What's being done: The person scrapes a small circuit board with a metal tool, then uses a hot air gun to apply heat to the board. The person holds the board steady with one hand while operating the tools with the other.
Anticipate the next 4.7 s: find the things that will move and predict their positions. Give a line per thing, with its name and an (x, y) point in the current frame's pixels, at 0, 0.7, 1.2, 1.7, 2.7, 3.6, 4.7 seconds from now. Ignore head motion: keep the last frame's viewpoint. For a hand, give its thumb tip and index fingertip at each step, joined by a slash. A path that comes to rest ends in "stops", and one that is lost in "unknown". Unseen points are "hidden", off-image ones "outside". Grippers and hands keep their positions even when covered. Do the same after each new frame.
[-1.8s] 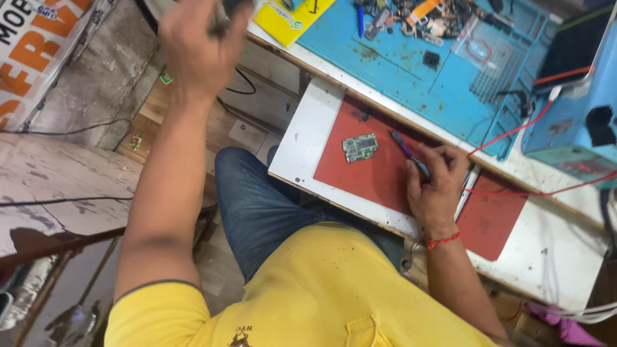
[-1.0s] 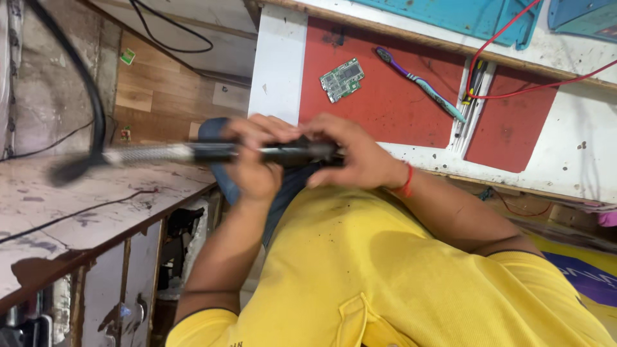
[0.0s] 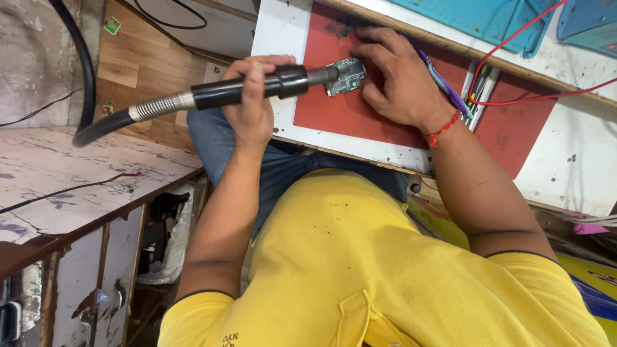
black hot air gun: (249, 89) (256, 97) (267, 102) (263, 94) (262, 92) (271, 100) (279, 101)
left hand: (263, 77)/(275, 77) (269, 82)/(272, 83) (277, 81)/(277, 85) (276, 70)/(279, 74) (279, 75)/(281, 80) (278, 78)/(277, 78) (298, 88)/(295, 87)

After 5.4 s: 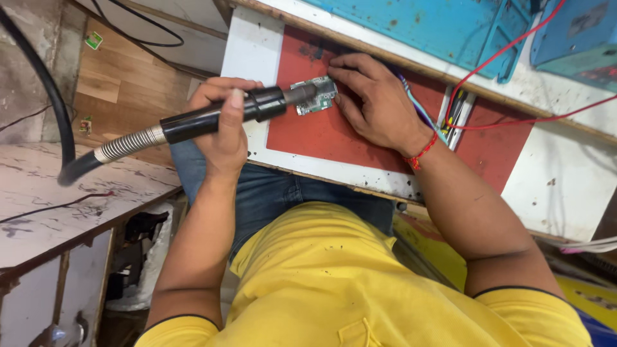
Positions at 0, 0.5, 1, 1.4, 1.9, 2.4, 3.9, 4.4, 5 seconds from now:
black hot air gun: (224, 116) (224, 120) (232, 129) (205, 124) (225, 120) (222, 118) (220, 120) (232, 128) (213, 119)
left hand: (240, 101)/(237, 103) (238, 104)/(235, 102) (244, 114)/(238, 111) (216, 111)/(215, 99) (233, 114)/(226, 113) (235, 103)/(235, 103) (230, 100)/(234, 105) (240, 105)/(238, 108) (233, 102)/(234, 108)
right hand: (339, 100)/(330, 71) (337, 101)/(328, 71) (337, 103)/(328, 72) (337, 107)/(330, 81) (329, 106)/(323, 81) (338, 101)/(328, 75) (332, 98)/(322, 71) stops

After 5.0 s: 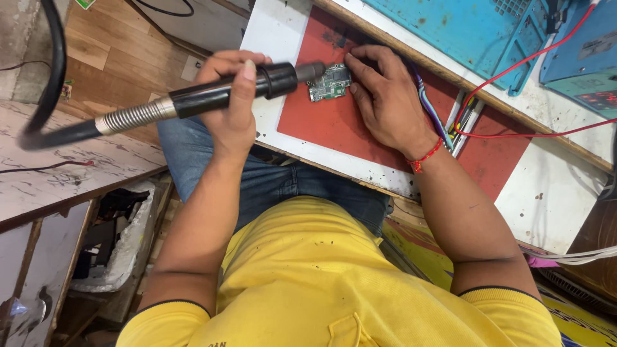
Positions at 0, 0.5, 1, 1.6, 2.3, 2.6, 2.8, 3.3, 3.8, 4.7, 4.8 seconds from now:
black hot air gun: (233, 92) (243, 92) (240, 91) (247, 99) (247, 105) (237, 97) (240, 97) (234, 95) (246, 97) (239, 96) (245, 98)
left hand: (258, 76)/(256, 83) (265, 78)/(262, 81) (264, 77)/(261, 76) (263, 78)/(261, 83) (262, 82)/(257, 90) (262, 82)/(257, 88) (262, 77)/(255, 81) (257, 79)/(252, 80) (269, 84)/(267, 86) (260, 77)/(258, 83) (263, 80)/(260, 87)

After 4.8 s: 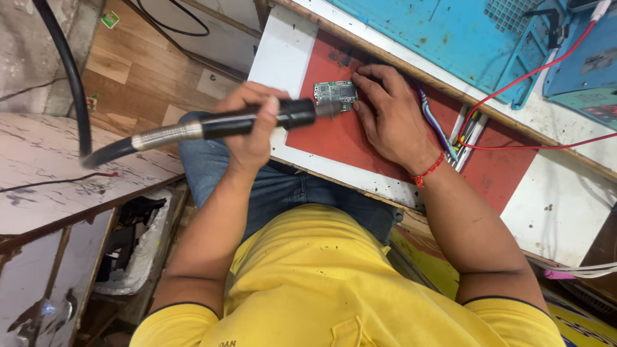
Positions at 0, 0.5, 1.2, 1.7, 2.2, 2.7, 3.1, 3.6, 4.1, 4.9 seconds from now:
black hot air gun: (256, 120) (256, 118) (250, 118) (258, 130) (264, 130) (267, 131) (260, 125) (261, 130) (259, 132) (253, 119)

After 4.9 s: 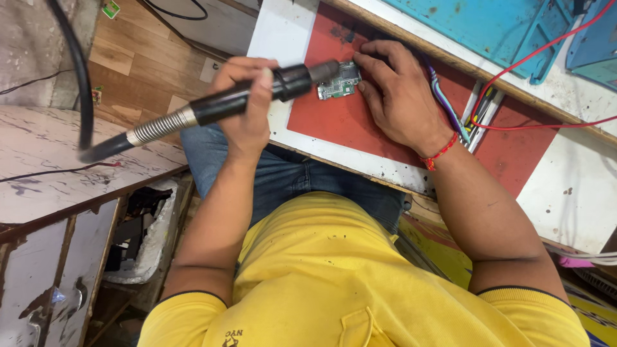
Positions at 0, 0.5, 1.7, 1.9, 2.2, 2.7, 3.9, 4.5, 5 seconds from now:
black hot air gun: (251, 95) (257, 103) (253, 104) (261, 108) (258, 103) (252, 101) (254, 95) (246, 96) (246, 98)

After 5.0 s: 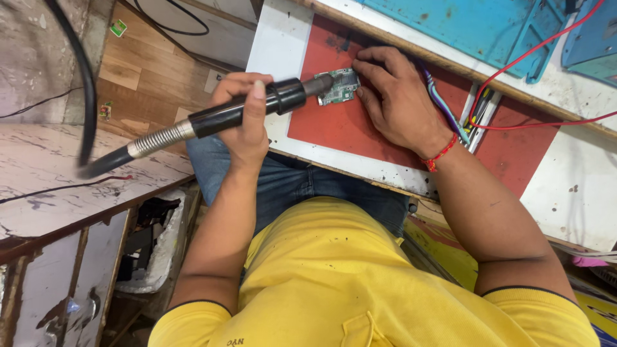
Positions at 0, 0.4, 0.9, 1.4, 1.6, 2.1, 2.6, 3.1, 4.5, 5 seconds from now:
black hot air gun: (247, 109) (250, 112) (248, 108) (252, 109) (243, 102) (252, 106) (252, 109) (260, 117) (258, 115) (259, 120)

